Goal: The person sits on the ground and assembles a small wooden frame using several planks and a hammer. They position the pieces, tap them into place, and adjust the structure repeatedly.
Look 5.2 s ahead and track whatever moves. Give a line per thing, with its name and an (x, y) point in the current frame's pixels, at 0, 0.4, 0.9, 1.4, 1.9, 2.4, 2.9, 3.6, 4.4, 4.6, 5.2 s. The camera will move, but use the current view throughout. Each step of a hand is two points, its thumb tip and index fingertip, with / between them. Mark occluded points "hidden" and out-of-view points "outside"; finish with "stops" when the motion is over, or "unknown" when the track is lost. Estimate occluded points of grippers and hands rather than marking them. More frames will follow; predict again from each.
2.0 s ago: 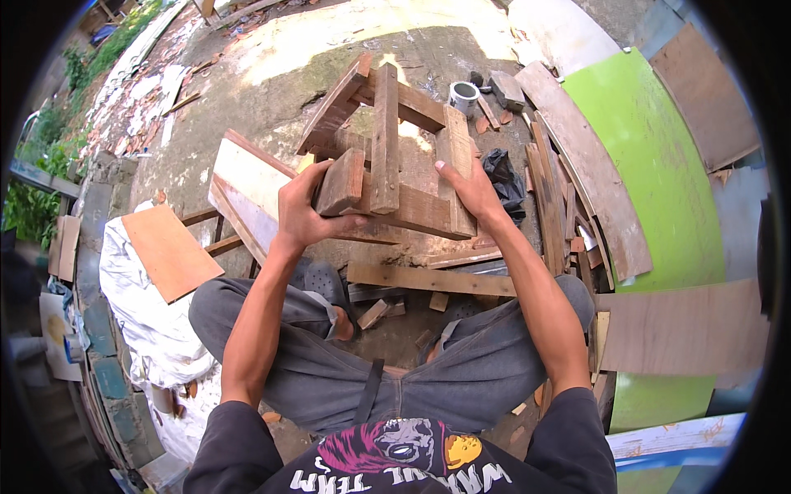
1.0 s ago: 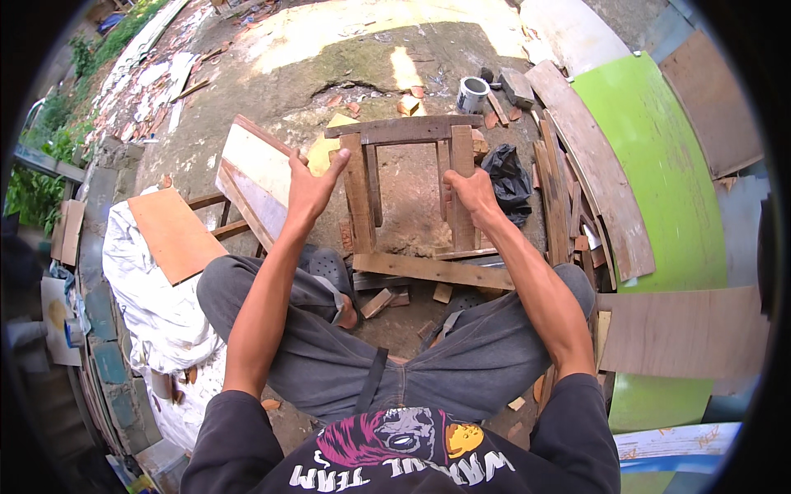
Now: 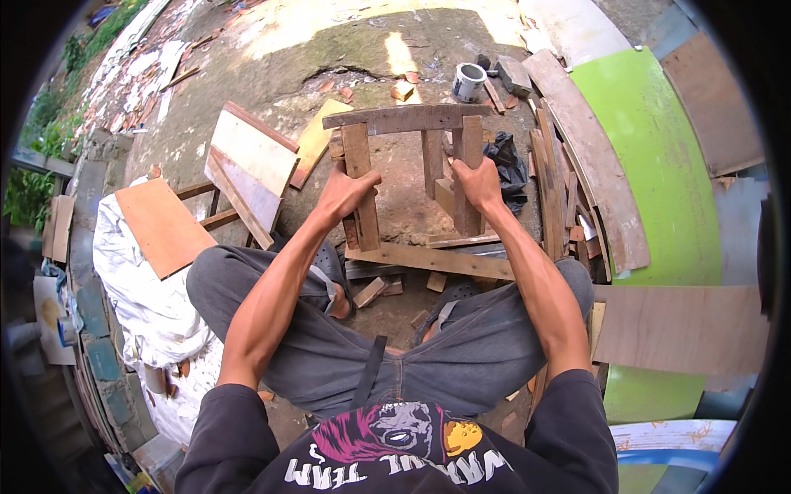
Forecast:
small wooden stool frame: (410, 163) (413, 174) (411, 169) (410, 168) (408, 160) (399, 151) (405, 151) (404, 149) (399, 147) (405, 148) (408, 148)
left hand: (376, 175)/(364, 173) (392, 164)/(377, 160) (367, 155)/(378, 163) (346, 166)/(364, 172) (342, 159)/(362, 171) (334, 141)/(352, 153) (346, 129)/(358, 145) (368, 113)/(361, 136) (353, 133)/(343, 150) (352, 132)/(342, 145) (350, 140)/(342, 152)
right hand: (454, 162)/(457, 167) (459, 162)/(458, 169) (448, 158)/(469, 154) (447, 167)/(448, 173) (456, 162)/(455, 171) (454, 148)/(454, 158) (460, 143)/(457, 151) (443, 147)/(442, 157) (399, 183)/(437, 166) (398, 186)/(428, 165) (386, 197)/(394, 190)

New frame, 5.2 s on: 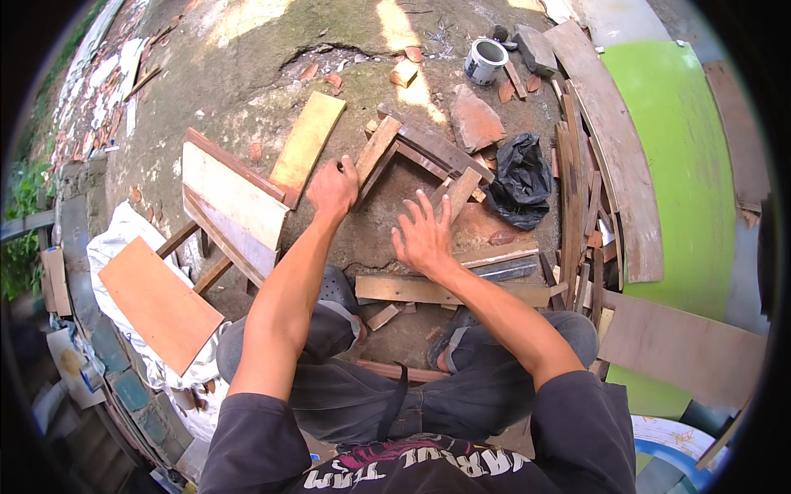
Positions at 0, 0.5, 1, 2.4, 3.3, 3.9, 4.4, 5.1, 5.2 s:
short pale wooden plank: (492, 257) (492, 257) (492, 257) (492, 257) (495, 246) (463, 233) (415, 200) stops
left hand: (346, 158)/(338, 167) (362, 176)/(330, 152) (375, 194)/(343, 182) (379, 174)/(345, 179) (372, 170)/(339, 169) (339, 183)/(346, 196) (359, 197)/(345, 198) (353, 191)/(342, 191) (354, 190)/(342, 190)
right hand: (396, 233)/(404, 219) (397, 235)/(452, 220) (441, 216)/(467, 182) (447, 182)/(463, 192) (507, 255)/(509, 234) (485, 234)/(475, 211) (453, 201)/(453, 172) (479, 220)/(477, 180) (482, 218)/(479, 176)

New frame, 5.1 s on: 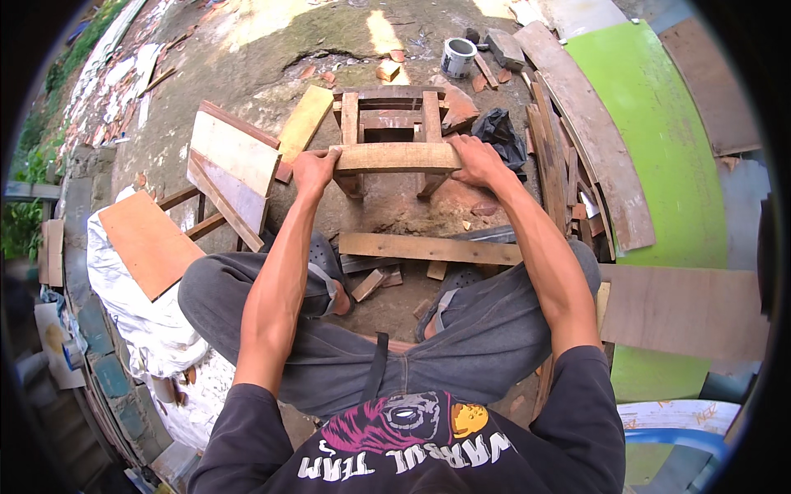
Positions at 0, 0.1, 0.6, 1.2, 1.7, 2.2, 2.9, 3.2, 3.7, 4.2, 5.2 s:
short pale wooden plank: (395, 157) (398, 157) (413, 154) (420, 152) (407, 155) stops
long brown plank with nail holes: (435, 248) (435, 248) (435, 248) (435, 248) (445, 244) (445, 247) (564, 240) (534, 256) (486, 249) (452, 246) (464, 251)
dark gray bar with white stripe: (470, 237) (470, 237) (470, 237) (470, 237) (470, 237) (470, 237) (442, 246) (429, 244) (415, 224) (374, 225) (456, 232)
left hand: (340, 149)/(331, 154) (341, 147)/(331, 153) (406, 139)/(395, 115) (371, 163)/(370, 134) (335, 202)/(322, 176) (371, 254)/(336, 217) (397, 269)/(393, 235) (385, 259)/(391, 237) (363, 238)/(366, 209) (304, 245)/(305, 215) (413, 259)/(408, 221)
right hand: (456, 176)/(451, 140) (459, 174)/(452, 136) (534, 244)/(552, 223) (506, 282)/(519, 267) (471, 253)/(476, 222) (461, 254)/(449, 230) (578, 271)/(588, 245) (561, 275)/(560, 248) (502, 248)/(492, 235) (462, 264)/(461, 240) (521, 252)/(536, 253)

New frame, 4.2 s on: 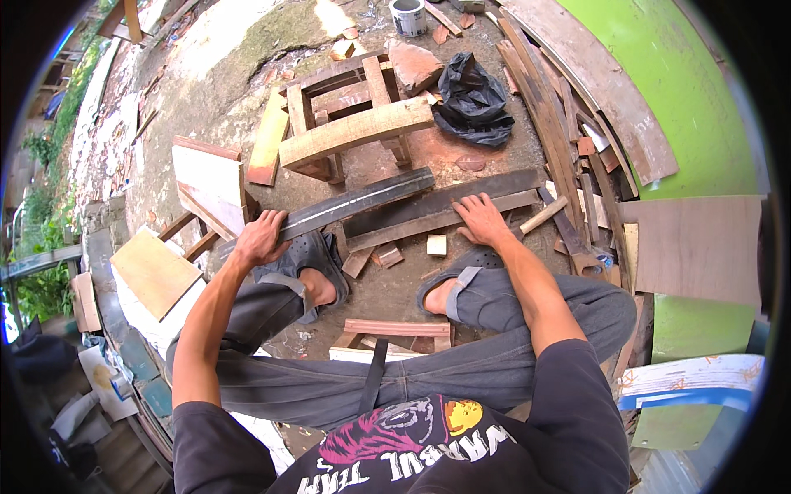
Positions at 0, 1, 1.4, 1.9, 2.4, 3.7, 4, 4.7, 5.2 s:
long brown plank with nail holes: (445, 211) (463, 214) (452, 217) (441, 211) (438, 188) stops
dark gray bar with white stripe: (331, 209) (440, 195) (435, 190) (357, 188) (353, 188) (443, 213) stops
left hand: (289, 242)/(284, 212) (406, 233)/(395, 194) (408, 214)/(396, 189) (322, 217)/(309, 193) (325, 218)/(311, 193) (421, 232)/(416, 201) (390, 229)/(395, 205) stops
right hand: (463, 228)/(456, 202) (528, 204)/(547, 203) (482, 223)/(487, 199) (482, 214)/(479, 198) (481, 197)/(487, 173) (527, 192)/(550, 192) (524, 195)/(546, 196) (529, 200)/(546, 197) (527, 203)/(549, 194)

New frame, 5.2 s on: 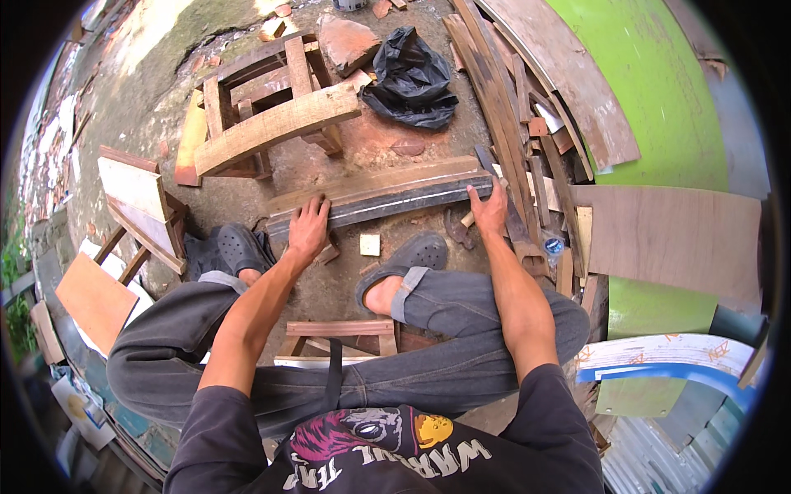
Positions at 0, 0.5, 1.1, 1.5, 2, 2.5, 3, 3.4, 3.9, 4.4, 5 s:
dark gray bar with white stripe: (378, 204) (379, 203) (352, 212) stops
left hand: (320, 225)/(328, 200) (321, 223)/(327, 198) (312, 181)/(308, 159) (185, 148)/(197, 147) (193, 143)/(217, 155) (193, 146)/(222, 151) (224, 131)/(224, 152) (227, 147)/(222, 159) (223, 149)/(224, 153) (220, 148)/(220, 154) (218, 151)/(213, 160)
right hand: (471, 188)/(495, 178) (468, 189)/(494, 178) (485, 173)/(503, 156) (417, 155)/(435, 132) (350, 77)/(392, 70) (353, 82)/(363, 85) (353, 81)/(363, 86) (343, 85)/(348, 88) (340, 92)/(345, 94) (337, 94)/(345, 99) (336, 96)/(341, 105)

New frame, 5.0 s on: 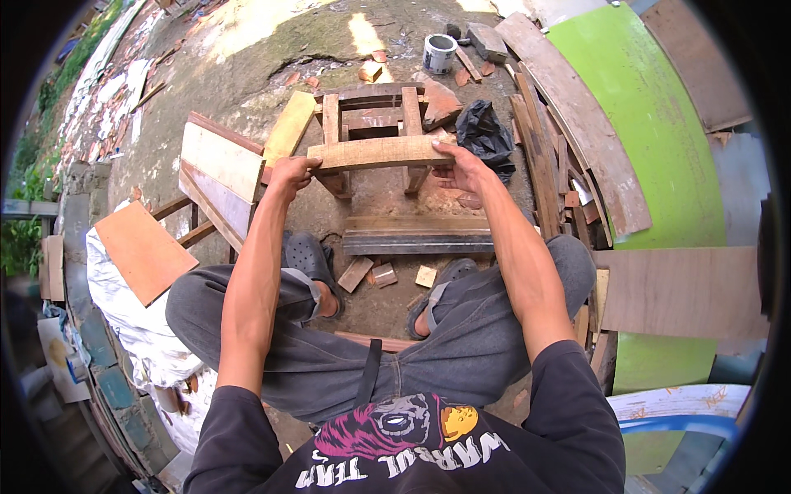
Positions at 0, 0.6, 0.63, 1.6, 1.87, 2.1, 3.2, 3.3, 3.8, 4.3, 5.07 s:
left hand: (319, 159)/(312, 166) (321, 160)/(317, 165) (321, 160)/(317, 165) (321, 161)/(317, 166) (321, 161)/(316, 167) (322, 161)/(316, 167) (315, 153)/(327, 178) (316, 152)/(327, 178) (318, 156)/(326, 180) (323, 158)/(312, 168) (324, 158)/(316, 168)

